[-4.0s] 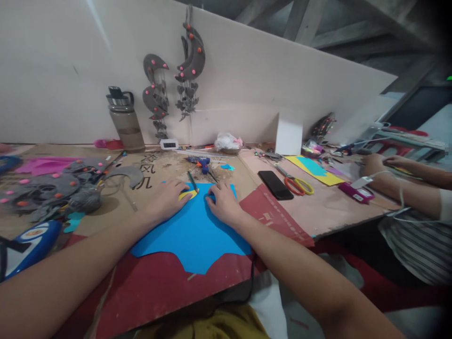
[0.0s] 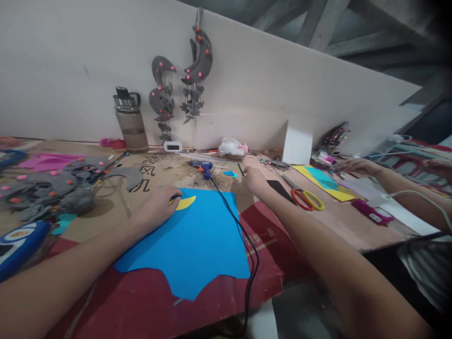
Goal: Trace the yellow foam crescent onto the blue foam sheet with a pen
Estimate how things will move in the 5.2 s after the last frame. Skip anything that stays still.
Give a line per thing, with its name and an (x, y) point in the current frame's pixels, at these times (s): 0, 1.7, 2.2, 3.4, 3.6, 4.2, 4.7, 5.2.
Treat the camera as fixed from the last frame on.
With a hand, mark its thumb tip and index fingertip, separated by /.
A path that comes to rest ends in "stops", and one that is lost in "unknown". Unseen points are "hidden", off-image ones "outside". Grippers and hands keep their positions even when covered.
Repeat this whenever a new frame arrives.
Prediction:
purple pen: (278, 165) (281, 165) (191, 183) (195, 190) (199, 187) (196, 187) (194, 186) (198, 184)
dark green pencil: (241, 170) (238, 180) stops
left hand: (181, 198)/(183, 197) (183, 199)/(184, 197) (180, 185)/(182, 181) (189, 195)/(191, 203) (190, 196)/(191, 198) (185, 191)/(185, 197) (186, 193)/(185, 187) (185, 193)/(184, 194)
right hand: (244, 179)/(241, 175) (282, 169)/(286, 165) (214, 183)/(211, 181) (211, 181)/(210, 181) (211, 181)/(210, 181) (216, 176)/(208, 179) (213, 182)/(211, 179) (223, 169)/(207, 176)

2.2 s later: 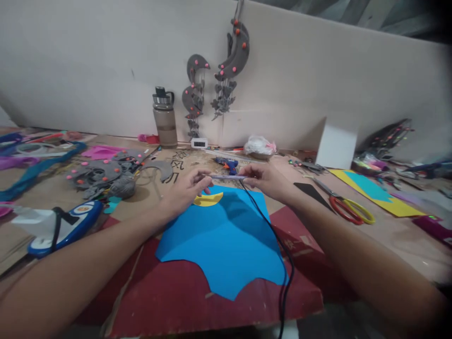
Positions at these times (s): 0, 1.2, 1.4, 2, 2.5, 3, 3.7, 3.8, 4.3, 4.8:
purple pen: (226, 177) (231, 184) (235, 181) (233, 181) (230, 180) (234, 178) (227, 186) stops
left hand: (211, 179)/(212, 175) (219, 190)/(220, 198) (221, 191)/(221, 193) (216, 185)/(214, 191) (217, 187)/(215, 181) (216, 187)/(213, 188) (210, 188)/(212, 188) (211, 190)/(213, 189) (210, 186)/(210, 182) (208, 185)/(210, 183)
right hand: (244, 180)/(241, 178) (244, 177)/(240, 177) (243, 177)/(240, 177) (249, 172)/(239, 175) (245, 178)/(241, 175) (257, 165)/(238, 172) (249, 178)/(236, 181) (251, 175)/(235, 178) stops

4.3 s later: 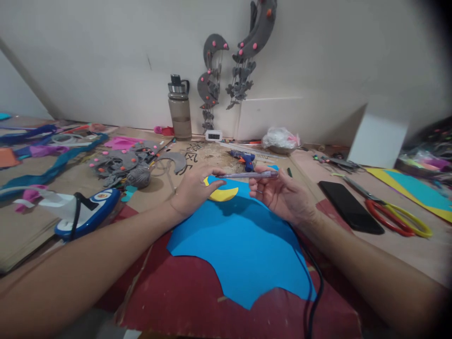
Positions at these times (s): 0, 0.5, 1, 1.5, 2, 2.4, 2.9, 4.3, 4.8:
purple pen: (248, 175) (248, 176) (248, 177) (254, 183) (278, 166) (253, 154) (269, 161) stops
left hand: (225, 180)/(225, 175) (223, 178)/(224, 176) (223, 179)/(224, 178) (227, 185)/(227, 182) (226, 202)/(224, 200) (224, 205)/(223, 203) (230, 211)/(229, 211) (226, 209)/(222, 202) (226, 208)/(223, 202)
right hand: (275, 164)/(257, 169) (275, 167)/(256, 171) (275, 171)/(257, 173) (249, 194)/(243, 180) (272, 157)/(264, 167) (237, 153)/(242, 158) (259, 153)/(258, 157) (264, 151)/(258, 160) (261, 150)/(256, 160)

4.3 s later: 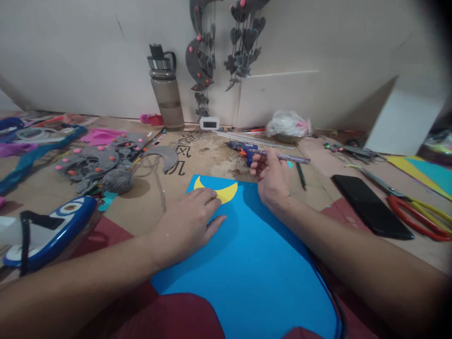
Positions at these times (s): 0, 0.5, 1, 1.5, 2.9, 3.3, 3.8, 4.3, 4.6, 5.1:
purple pen: (278, 156) (275, 156) (256, 144) (237, 156) (265, 139) (232, 159) (229, 160) stops
left hand: (224, 217)/(220, 208) (224, 216)/(220, 207) (223, 217)/(217, 210) (222, 215)/(216, 209) (221, 213)/(222, 199) (221, 214)/(220, 203) (221, 215)/(215, 207) (218, 215)/(216, 203) (215, 212)/(212, 201) (215, 212)/(209, 204)
right hand: (270, 143)/(263, 154) (267, 142)/(260, 155) (228, 143)/(229, 145) (219, 154)/(220, 158) (257, 122)/(249, 136) (218, 154)/(218, 161) (210, 162)/(214, 169) stops

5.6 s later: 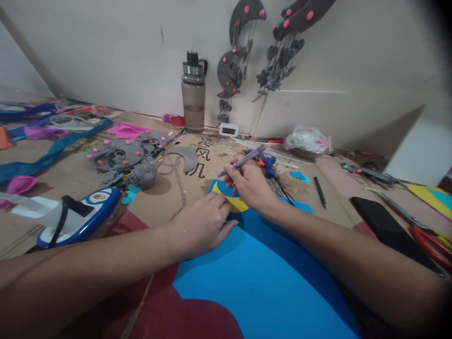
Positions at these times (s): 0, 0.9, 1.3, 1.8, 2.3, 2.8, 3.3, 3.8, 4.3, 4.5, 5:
purple pen: (242, 161) (238, 166) (241, 165) (242, 165) (241, 166) (238, 168) stops
left hand: (237, 223)/(228, 214) (234, 221)/(227, 215) (233, 220)/(227, 210) (225, 211)/(221, 202) stops

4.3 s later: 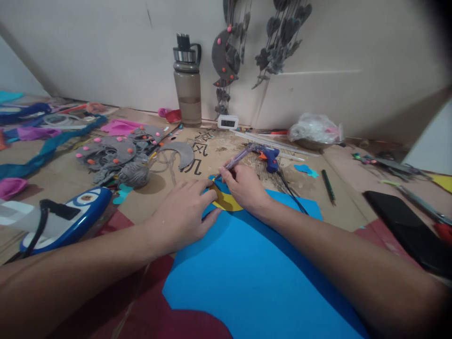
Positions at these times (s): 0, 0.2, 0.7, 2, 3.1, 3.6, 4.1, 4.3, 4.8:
left hand: (218, 209)/(216, 202) (218, 209)/(216, 201) (218, 209)/(215, 203) (218, 209)/(214, 203) (222, 212)/(218, 205) (225, 217)/(219, 208) (230, 226)/(222, 207) (230, 227)/(222, 209) (231, 233)/(226, 208)
right hand: (220, 168)/(219, 176) (221, 166)/(220, 174) (219, 168)/(218, 175) (220, 171)/(221, 182) (223, 174)/(223, 182) (223, 175)/(224, 183) (223, 175)/(224, 183) (223, 175)/(224, 182) (226, 176)/(228, 185)

